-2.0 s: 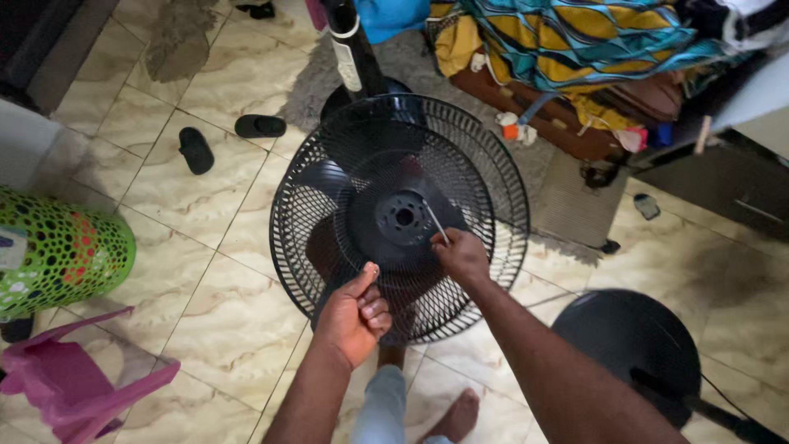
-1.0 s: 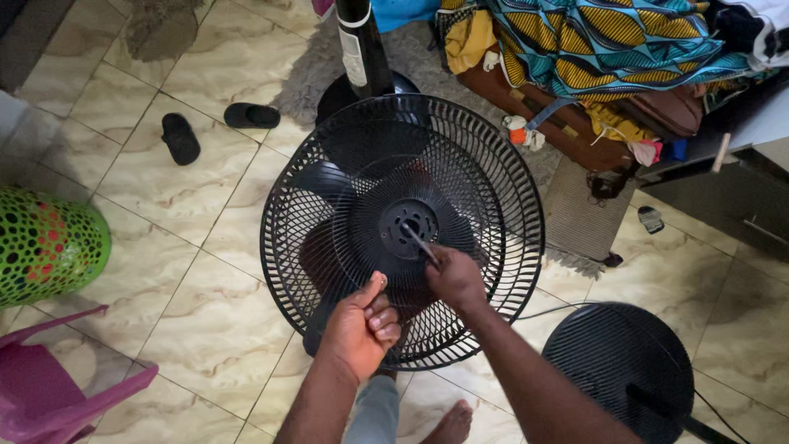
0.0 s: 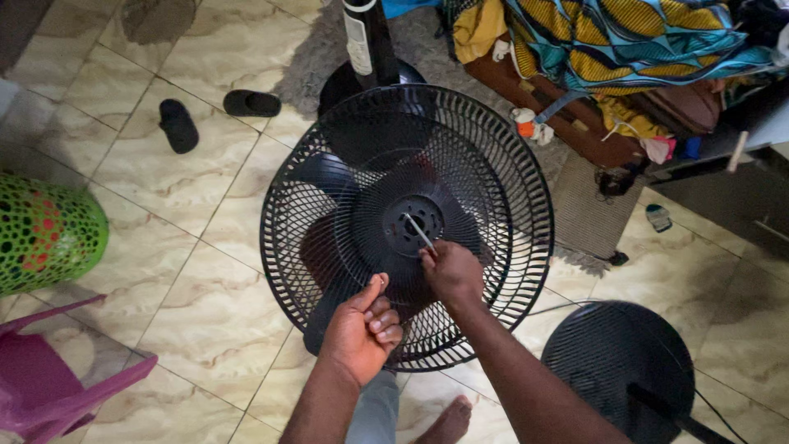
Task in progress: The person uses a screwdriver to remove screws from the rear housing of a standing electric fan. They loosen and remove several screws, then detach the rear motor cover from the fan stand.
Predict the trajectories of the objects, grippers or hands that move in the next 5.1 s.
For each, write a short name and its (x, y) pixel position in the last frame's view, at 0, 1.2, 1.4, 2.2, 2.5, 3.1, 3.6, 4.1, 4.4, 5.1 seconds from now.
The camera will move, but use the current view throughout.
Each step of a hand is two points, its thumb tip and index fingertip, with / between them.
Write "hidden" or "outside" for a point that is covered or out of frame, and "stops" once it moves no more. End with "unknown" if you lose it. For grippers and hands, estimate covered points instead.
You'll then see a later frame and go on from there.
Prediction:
screwdriver with purple handle: (429, 244) outside outside hidden hidden hidden hidden outside outside outside
small metal screw: hidden (590, 415) outside hidden hidden hidden hidden hidden hidden hidden
left hand: (372, 278)/(381, 283) (543, 379)/(556, 395) outside unknown
right hand: (422, 252)/(427, 254) outside outside unknown

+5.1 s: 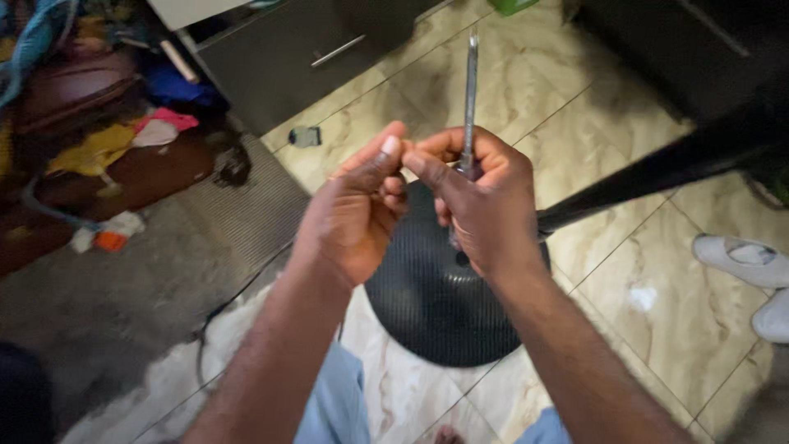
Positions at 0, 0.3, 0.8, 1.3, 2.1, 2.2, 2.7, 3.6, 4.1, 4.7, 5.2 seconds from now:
screwdriver with purple handle: (467, 153) (540, 199) hidden hidden hidden hidden hidden hidden hidden hidden hidden
left hand: (385, 147)/(397, 130) (437, 135)/(463, 127) unknown
right hand: (415, 161)/(423, 161) (470, 200)/(478, 187) unknown

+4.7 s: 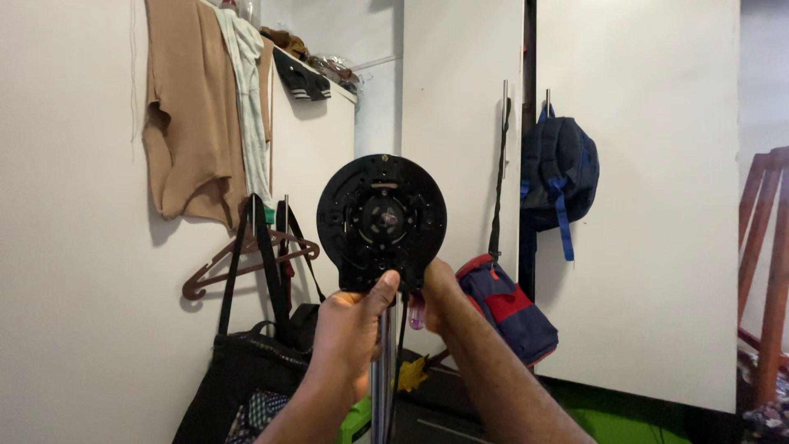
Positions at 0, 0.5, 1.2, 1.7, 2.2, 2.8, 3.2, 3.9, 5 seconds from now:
screwdriver with purple handle: (418, 308) (418, 304) (428, 301) (429, 302) (430, 309) (470, 294) (409, 287) (416, 290) (385, 290)
small metal screw: hidden hidden hidden hidden hidden hidden hidden (370, 276) (338, 285)
left hand: (393, 270)/(390, 302) (400, 282)/(398, 302) (401, 280)/(402, 296) (372, 282)/(384, 301) (321, 262)/(336, 295) (329, 266)/(344, 293) (328, 266)/(347, 290) (331, 268)/(342, 290) (332, 266)/(326, 296)
right hand: (412, 250)/(400, 265) (411, 244)/(395, 260) (408, 243)/(397, 259) (411, 242)/(399, 261) (409, 242)/(403, 266) (439, 274)/(442, 265) (367, 283)/(366, 273) (372, 281)/(377, 272) (345, 287)/(349, 285)

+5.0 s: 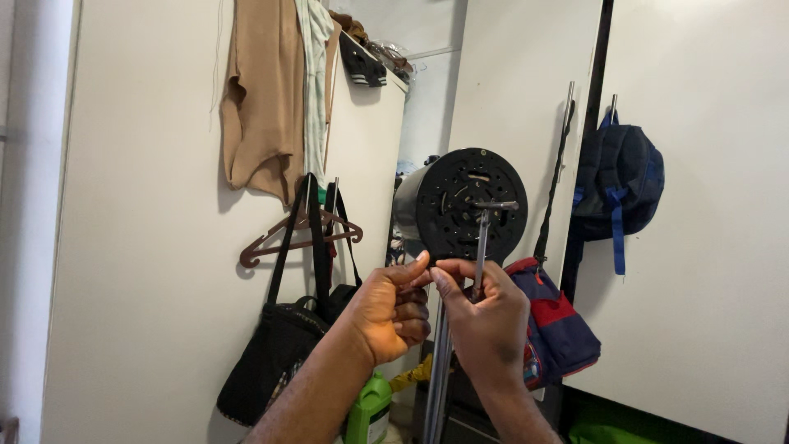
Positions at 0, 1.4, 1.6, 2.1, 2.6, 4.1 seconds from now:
screwdriver with purple handle: (478, 279) (468, 256) (468, 251) (456, 246) (460, 258) (477, 270)

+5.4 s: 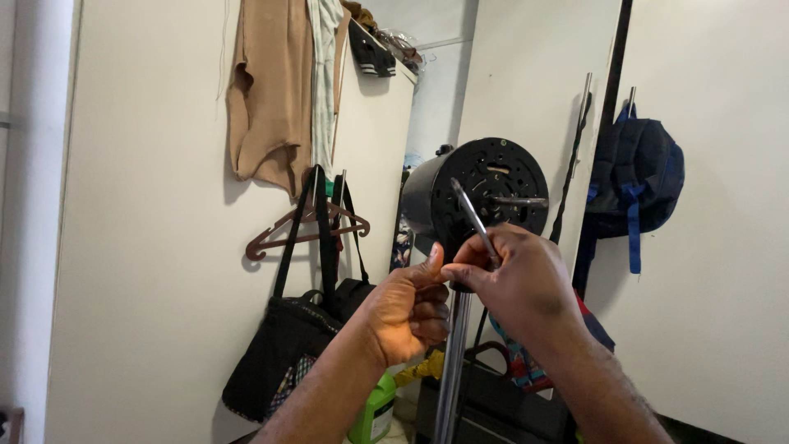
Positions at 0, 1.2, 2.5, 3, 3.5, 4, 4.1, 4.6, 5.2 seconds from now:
screwdriver with purple handle: (491, 250) (486, 296) (502, 326) (498, 324) (495, 318) (506, 317) (505, 314) (514, 310) (505, 310)
left hand: (432, 243)/(434, 278) (433, 266)/(423, 281) (435, 261)/(432, 279) (424, 255)/(443, 279) (434, 260)/(444, 279) stops
right hand: (448, 272)/(465, 266) (490, 294)/(503, 306) (492, 336)/(486, 308) (496, 339)/(488, 307) (494, 350)/(489, 317) (525, 342)/(497, 303) (514, 337)/(488, 300) (524, 336)/(512, 310) (518, 341)/(506, 312)

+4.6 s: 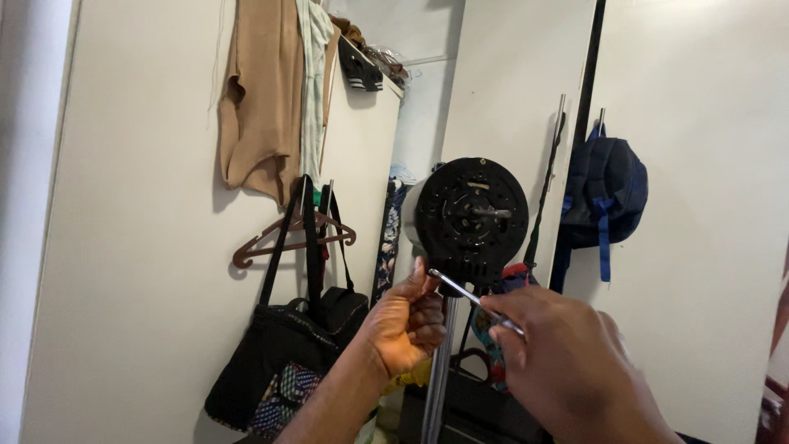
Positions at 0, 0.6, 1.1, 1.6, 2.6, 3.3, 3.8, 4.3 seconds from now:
screwdriver with purple handle: (492, 312) (484, 313) (487, 322) (492, 322) (492, 322) (493, 318) (492, 319) (500, 292)
right hand: (500, 335)/(490, 312) (495, 340)/(485, 314) (491, 354)/(488, 319) (500, 354)/(493, 319) (501, 355)/(497, 322) (500, 352)/(496, 319) (500, 352)/(496, 320) (510, 323)/(508, 295)

